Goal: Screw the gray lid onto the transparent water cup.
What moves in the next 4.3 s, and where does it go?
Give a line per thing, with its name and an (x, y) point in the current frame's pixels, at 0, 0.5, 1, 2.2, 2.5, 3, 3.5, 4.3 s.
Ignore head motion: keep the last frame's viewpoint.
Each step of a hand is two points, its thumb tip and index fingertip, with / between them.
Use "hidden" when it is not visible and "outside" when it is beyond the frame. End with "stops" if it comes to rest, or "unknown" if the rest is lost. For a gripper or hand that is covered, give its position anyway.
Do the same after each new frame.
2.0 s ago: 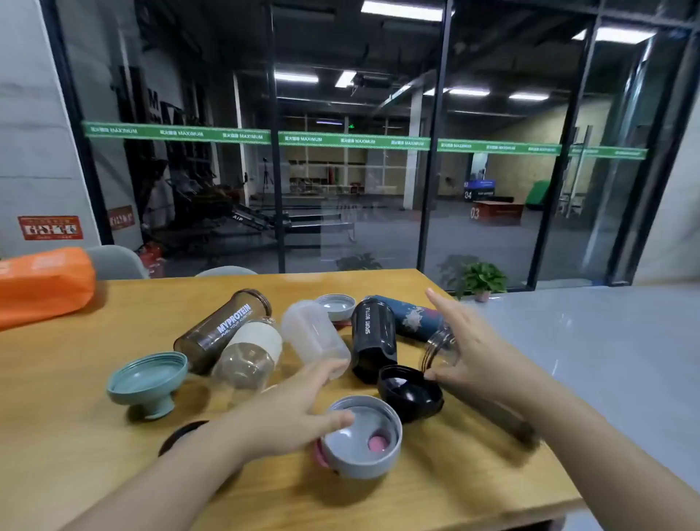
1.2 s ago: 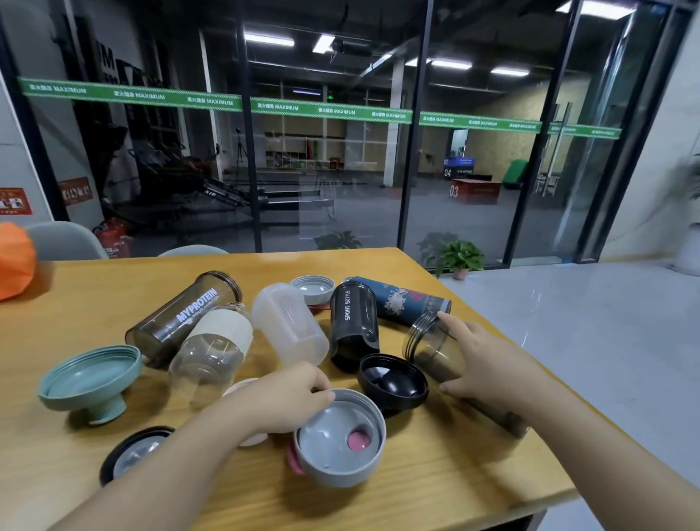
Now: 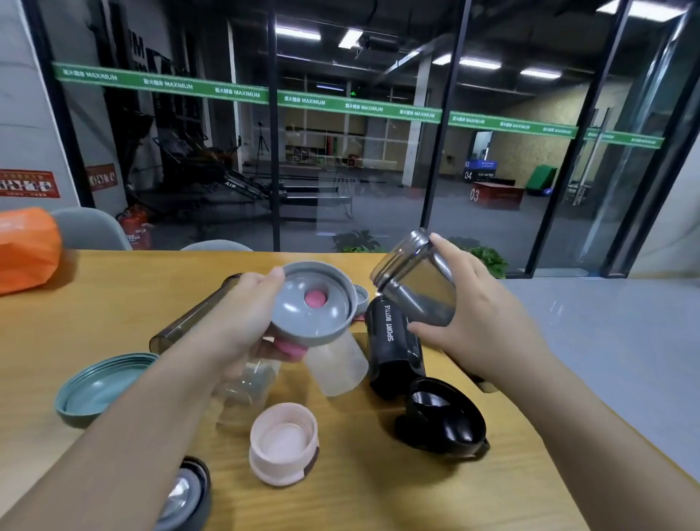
gray lid with pink flip cap: (313, 305) (245, 236) (233, 249) (257, 234) (258, 232) (254, 238) (236, 227) (233, 226)
smoky transparent shaker cup: (432, 298) (358, 240) (323, 243) (318, 260) (317, 261) (317, 264) (307, 242) (327, 232)
left hand: (282, 263)/(296, 288) (203, 188)/(236, 223) (227, 221)/(240, 234) (273, 260)/(255, 190) (276, 255)/(254, 186) (290, 277)/(243, 192) (272, 266)/(224, 192) (266, 239)/(250, 198)
right hand: (407, 325)/(430, 230) (338, 276)/(371, 182) (315, 290)/(324, 188) (315, 318)/(297, 217) (314, 316)/(296, 216) (315, 319)/(298, 226) (330, 235)/(350, 185) (362, 234)/(369, 209)

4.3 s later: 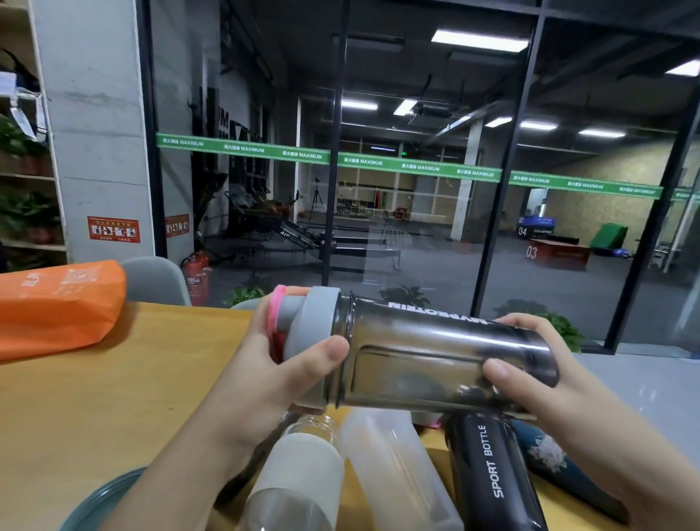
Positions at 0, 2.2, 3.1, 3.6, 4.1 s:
gray lid with pink flip cap: (307, 337) (311, 341) (298, 343) (303, 343) (291, 354)
smoky transparent shaker cup: (440, 357) (432, 373) (424, 367) (422, 377) (413, 362)
left hand: (355, 369)/(326, 289) (349, 358)/(309, 279) (313, 324)/(308, 298) (326, 332)/(307, 292) (308, 328)/(318, 335)
right hand: (510, 381)/(484, 312) (417, 356)/(385, 296) (523, 403)/(496, 352) (473, 382)/(451, 445) (487, 451)/(464, 316)

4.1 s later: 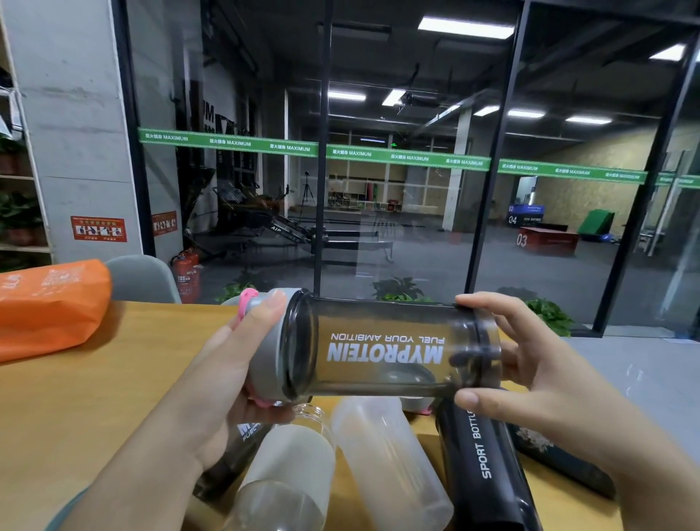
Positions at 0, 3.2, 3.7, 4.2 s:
gray lid with pink flip cap: (273, 345) hidden (283, 335) (286, 333)
smoky transparent shaker cup: (396, 348) (397, 349) (415, 350) (414, 349)
right hand: (469, 432)/(447, 300) (458, 429)/(447, 292) (502, 387)/(466, 310) (490, 368)/(464, 327)

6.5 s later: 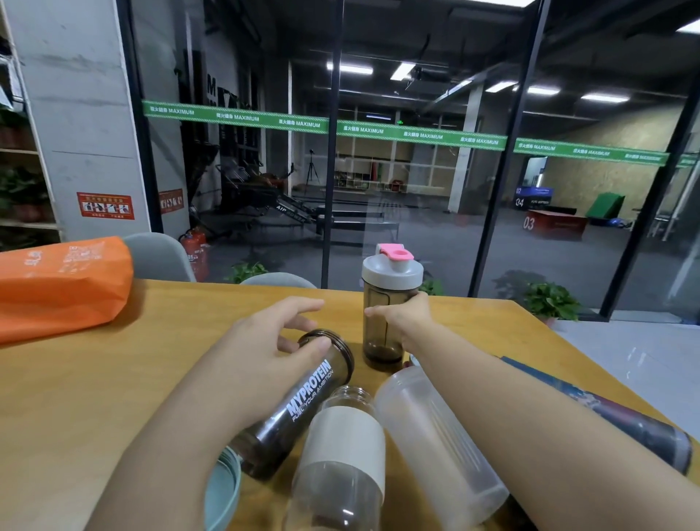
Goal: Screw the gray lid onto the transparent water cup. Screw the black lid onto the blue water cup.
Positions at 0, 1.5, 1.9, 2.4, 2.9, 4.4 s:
smoky transparent shaker cup: (386, 325) (425, 366) stops
black and blue thermos lid: hidden outside outside outside outside (426, 318)
blue patterned thermos: (596, 411) (596, 411) (596, 411) (596, 411) (596, 411) (574, 382)
left hand: (330, 337)/(334, 299) outside outside outside (454, 529)/(491, 496) (422, 294)/(430, 307)
right hand: (360, 310)/(401, 298) (448, 338)/(458, 312) (494, 370)/(500, 341) (528, 390)/(527, 355) (582, 354)/(574, 342) (565, 410)/(566, 352)

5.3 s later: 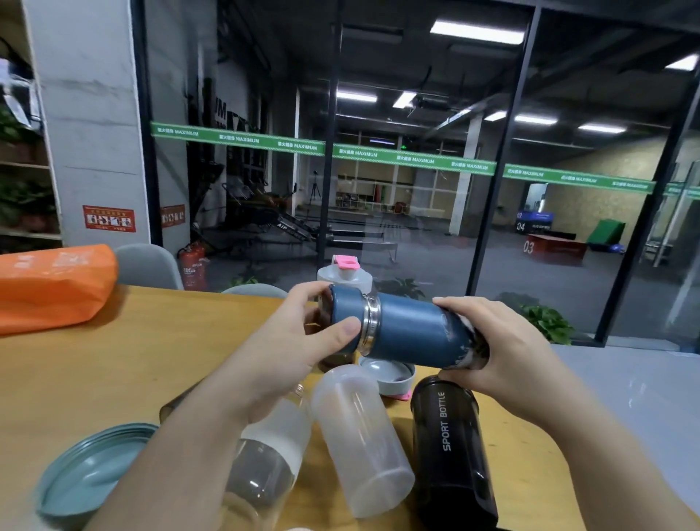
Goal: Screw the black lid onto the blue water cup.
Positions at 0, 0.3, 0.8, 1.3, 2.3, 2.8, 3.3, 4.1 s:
black and blue thermos lid: (342, 317) (348, 325) (358, 326) (353, 325) (349, 334) (351, 342) stops
left hand: (356, 322)/(342, 280) (368, 317)/(347, 294) (376, 334)/(368, 293) (351, 282)/(352, 304) (349, 300)/(356, 345) (371, 366)/(359, 292) (367, 322)/(353, 357) (369, 317)/(353, 333)

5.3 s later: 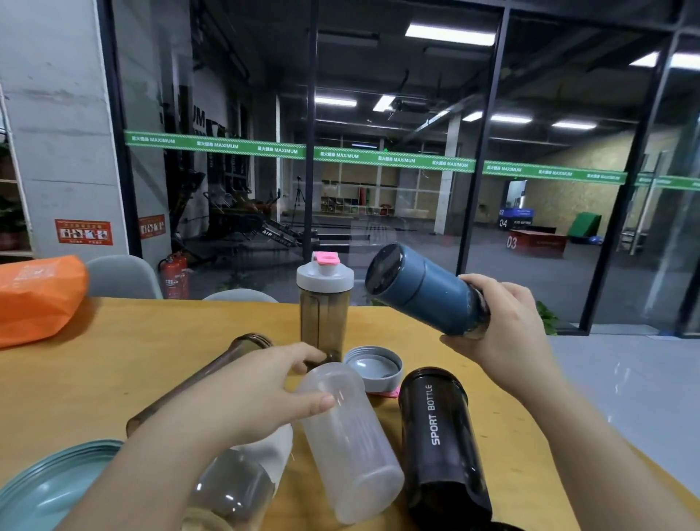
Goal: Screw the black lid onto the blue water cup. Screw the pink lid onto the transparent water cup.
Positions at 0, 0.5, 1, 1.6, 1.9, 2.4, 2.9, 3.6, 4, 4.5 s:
black and blue thermos lid: (394, 274) (449, 253) (456, 263) (461, 263) (462, 263) (463, 272) stops
blue patterned thermos: (459, 307) (449, 317) (451, 323) (451, 323) (452, 322) (453, 339) stops
clear bottle with white sleeve: (241, 476) (241, 476) (241, 476) (241, 476) (241, 476) (241, 476) (237, 475) (229, 472) (217, 468) (205, 438)
pale pink lid: hidden hidden hidden outside outside outside outside outside (331, 492) (401, 359)
left hand: (340, 392)/(337, 344) (326, 409)/(324, 361) (303, 393)/(317, 370) (279, 379)/(297, 358) (285, 388)/(298, 357) (273, 436)/(279, 401) (276, 500)/(235, 416) (265, 494)/(209, 406) (247, 472)/(197, 404) (211, 464)/(175, 397)
right hand: (443, 340)/(456, 279) (429, 331)/(457, 298) (429, 334)/(460, 310) (429, 333)/(463, 311) (428, 336)/(466, 318) (416, 361)/(432, 347) (284, 497)/outside outside outside/(292, 496) (380, 376)/(379, 385)

